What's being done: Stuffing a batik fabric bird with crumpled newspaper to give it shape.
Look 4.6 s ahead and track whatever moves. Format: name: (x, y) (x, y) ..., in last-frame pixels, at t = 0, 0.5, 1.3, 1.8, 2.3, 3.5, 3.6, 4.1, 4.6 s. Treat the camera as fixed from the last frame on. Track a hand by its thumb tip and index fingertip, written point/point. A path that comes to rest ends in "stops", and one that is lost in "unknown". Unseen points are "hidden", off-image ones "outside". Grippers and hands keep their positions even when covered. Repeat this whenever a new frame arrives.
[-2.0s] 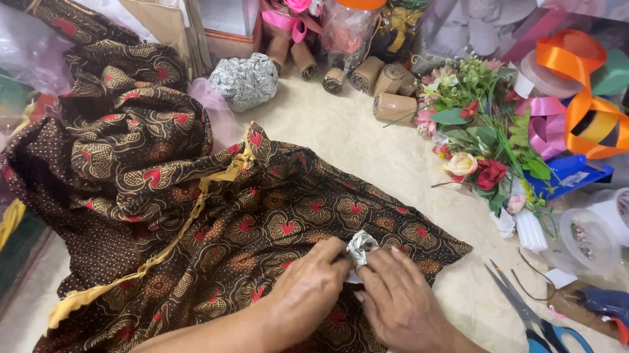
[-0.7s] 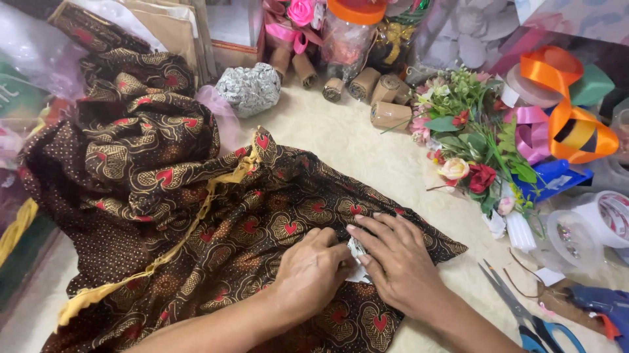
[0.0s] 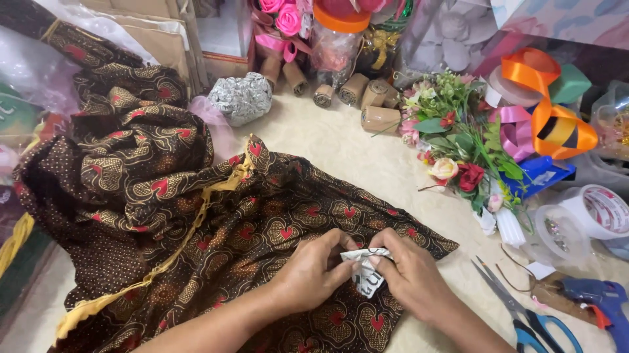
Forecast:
crumpled newspaper piece: (366, 268) (361, 260) (360, 268) (359, 262) (371, 252) (367, 253) (370, 258) (360, 265) (357, 269)
left hand: (356, 264)/(354, 256) (351, 252)/(349, 250) (351, 254)/(348, 253) (350, 251)/(347, 248) (352, 247)/(356, 242) (354, 246)/(353, 240) (355, 247)/(352, 243) (352, 240)/(352, 234) (348, 244)/(351, 242)
right hand: (372, 257)/(372, 257) (363, 258)/(356, 235) (366, 252)/(352, 242) (364, 246)/(353, 231) (367, 252)/(356, 231) (365, 256)/(356, 237) (369, 260)/(358, 241) (378, 276)/(353, 246) (378, 261)/(359, 238)

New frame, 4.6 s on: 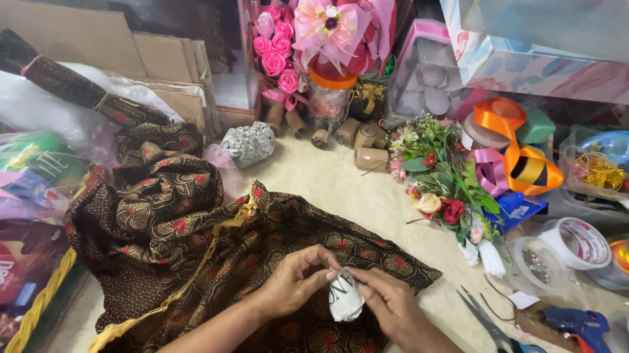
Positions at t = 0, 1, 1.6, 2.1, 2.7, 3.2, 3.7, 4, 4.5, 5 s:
crumpled newspaper piece: (344, 295) (361, 285) stops
left hand: (335, 274)/(339, 272) (340, 298)/(340, 302) (352, 299)/(340, 299) (348, 292)/(338, 295) (347, 299)/(340, 296) (343, 295)/(346, 296) (341, 302)/(343, 301) (338, 302)/(339, 300) (343, 300)/(341, 297) (351, 293)/(339, 296)
right hand: (362, 288)/(347, 268) (366, 314)/(358, 302) (368, 303)/(369, 305) (366, 302)/(371, 302) (366, 306)/(366, 301) (366, 302)/(366, 302) (365, 299)/(369, 303) (364, 298)/(368, 299) (367, 301)/(366, 295) (373, 305)/(367, 296)

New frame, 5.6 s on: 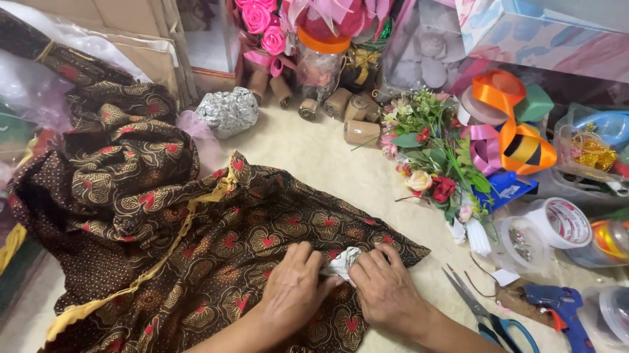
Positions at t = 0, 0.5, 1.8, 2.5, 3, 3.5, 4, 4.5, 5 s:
crumpled newspaper piece: (341, 264) (349, 274) (344, 270) (334, 271) (333, 270) (334, 274) (330, 273) (330, 269) (331, 281)
left hand: (339, 279)/(321, 267) (342, 274)/(338, 264) (333, 268)/(335, 259) (313, 264)/(314, 276) (324, 269)/(315, 267) (323, 268)/(317, 268) (318, 264)/(319, 272) (320, 296)/(322, 283) (317, 295)/(326, 278)
right hand: (356, 278)/(354, 281) (351, 291)/(354, 295) (351, 279)/(354, 260) (338, 294)/(335, 289) (339, 292)/(337, 286) (335, 295)/(328, 276) (333, 286)/(330, 268) (335, 286)/(329, 265) (330, 268)/(335, 263)

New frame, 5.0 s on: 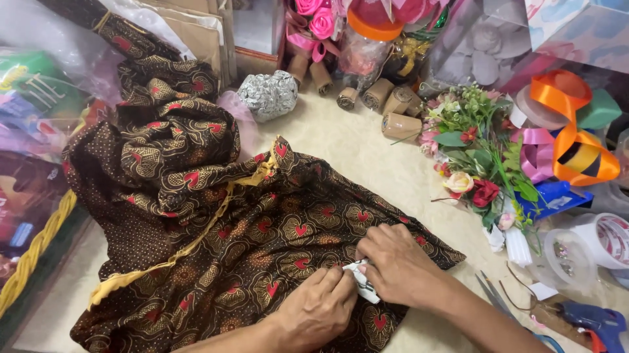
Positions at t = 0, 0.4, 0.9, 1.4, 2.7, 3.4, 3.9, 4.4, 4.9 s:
crumpled newspaper piece: (362, 280) (361, 282) (363, 281) (366, 278) (363, 293) (361, 284) (359, 284) (359, 286) (363, 288)
left hand: (348, 294)/(357, 277) (351, 288)/(349, 290) (346, 286)/(353, 277) (351, 284)/(356, 273) (349, 289)/(348, 290) (346, 277)/(352, 273) (340, 271)/(345, 278) (347, 290)/(352, 271) (353, 282)/(346, 282)
right hand: (360, 267)/(365, 262) (366, 270)/(367, 270) (377, 270)/(364, 270) (383, 288)/(363, 269) (365, 278)/(369, 282) (378, 299)/(366, 283) (369, 296)/(368, 289) (372, 298)/(369, 289) (374, 294)/(369, 281)

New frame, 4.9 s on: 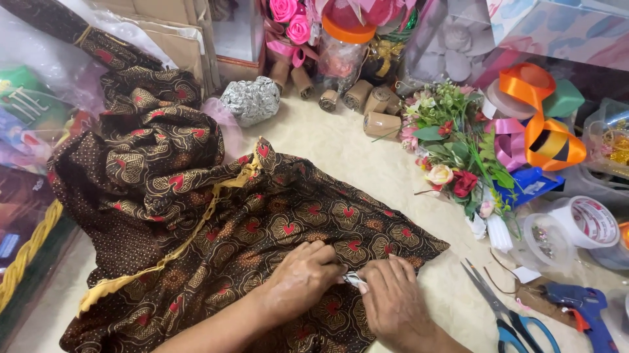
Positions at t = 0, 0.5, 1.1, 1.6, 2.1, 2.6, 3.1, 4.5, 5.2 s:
crumpled newspaper piece: (353, 280) (370, 240) (363, 215) (366, 214) (364, 216) (366, 220) (358, 221) (354, 242) (348, 246)
left hand: (342, 275)/(336, 276) (367, 248)/(370, 222) (356, 207)/(365, 206) (349, 206)/(358, 196) (365, 224)/(366, 205) (361, 220)/(367, 207) (360, 222)/(363, 203) (359, 237)/(359, 220) (358, 240)/(360, 233)
right hand: (363, 285)/(358, 273) (387, 248)/(376, 247) (369, 225)/(363, 215) (373, 224)/(371, 209) (371, 227)/(376, 208) (388, 231)/(376, 200) (362, 234)/(367, 229) (360, 241)/(352, 249) (352, 242)/(338, 233)

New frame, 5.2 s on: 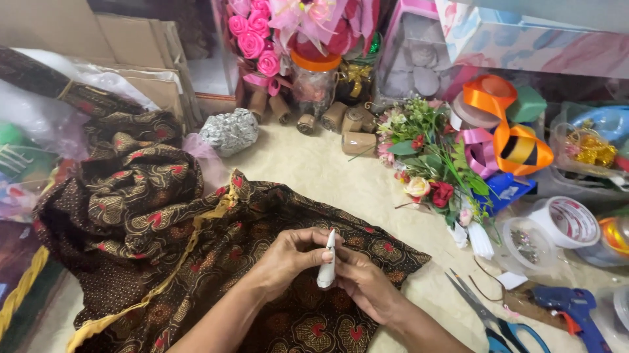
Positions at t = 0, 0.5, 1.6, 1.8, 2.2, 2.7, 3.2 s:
crumpled newspaper piece: (327, 262) (346, 272) (177, 306) (194, 317) (319, 293) (369, 299) (376, 298)
brown batik fabric: (192, 257) (194, 256) (181, 249) (182, 254) stops
left hand: (334, 255)/(337, 248) (355, 275)/(354, 266) (176, 323)/(175, 314) (181, 325)/(186, 312) (312, 303)/(310, 292) (362, 305)/(359, 293) (375, 306)/(374, 289)
right hand: (333, 257)/(320, 249) (413, 244)/(410, 237) (316, 297)/(310, 285) (364, 286)/(353, 280) (372, 295)/(359, 281) (390, 295)/(395, 299) (405, 300)/(397, 297)

